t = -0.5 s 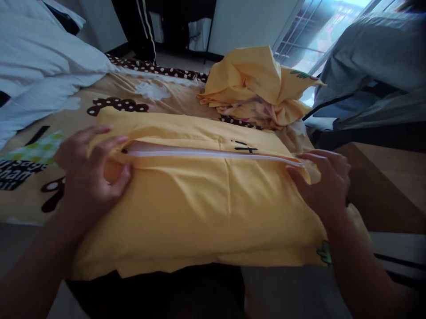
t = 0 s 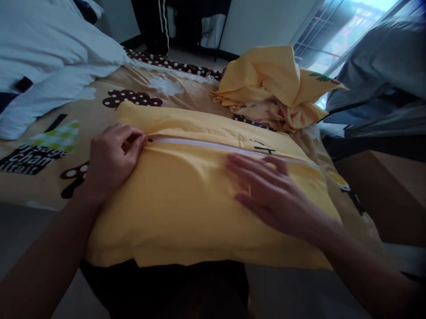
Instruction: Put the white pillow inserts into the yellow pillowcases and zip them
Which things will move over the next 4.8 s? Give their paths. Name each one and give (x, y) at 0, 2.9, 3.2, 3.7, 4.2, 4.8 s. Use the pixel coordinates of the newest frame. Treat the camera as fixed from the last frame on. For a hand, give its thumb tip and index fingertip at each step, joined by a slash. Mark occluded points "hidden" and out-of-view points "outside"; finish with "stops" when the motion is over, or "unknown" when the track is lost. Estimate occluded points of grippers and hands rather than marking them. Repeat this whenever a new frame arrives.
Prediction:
pillow in yellow bunny pillowcase: (210, 186) (230, 187) (225, 189) (230, 176) (226, 176) (232, 172)
left hand: (146, 139)/(146, 140) (187, 145)/(194, 126) (282, 159)/(279, 154) (295, 150)/(288, 156) (294, 150)/(289, 156) (293, 154)/(287, 161)
right hand: (237, 192)/(228, 166) (313, 166)/(316, 171) (315, 169)/(314, 174) (321, 172)/(322, 176) (320, 169)/(320, 174) (329, 163)/(322, 171)

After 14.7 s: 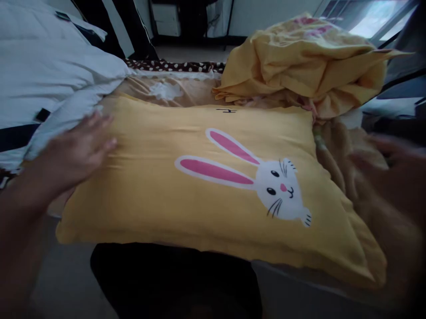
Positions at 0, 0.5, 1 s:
pillow in yellow bunny pillowcase: (216, 177) (205, 177) (202, 179)
left hand: (113, 133)/(106, 109) (178, 116)/(168, 123) (129, 115)/(123, 121)

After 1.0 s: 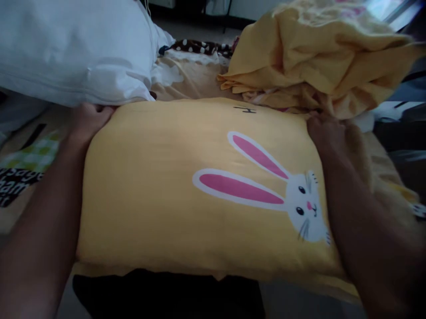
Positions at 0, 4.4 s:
left hand: (116, 103)/(107, 111) (237, 160)/(232, 162)

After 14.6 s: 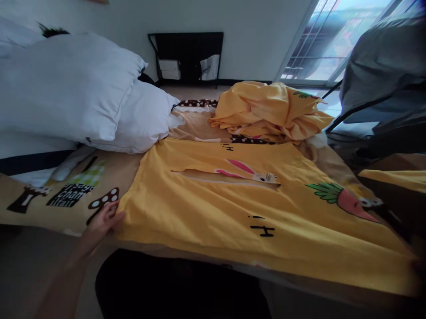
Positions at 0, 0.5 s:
yellow pillowcase with bunny and carrot print: (243, 204) (236, 210)
left hand: (127, 211)/(124, 203) (103, 225)/(102, 232)

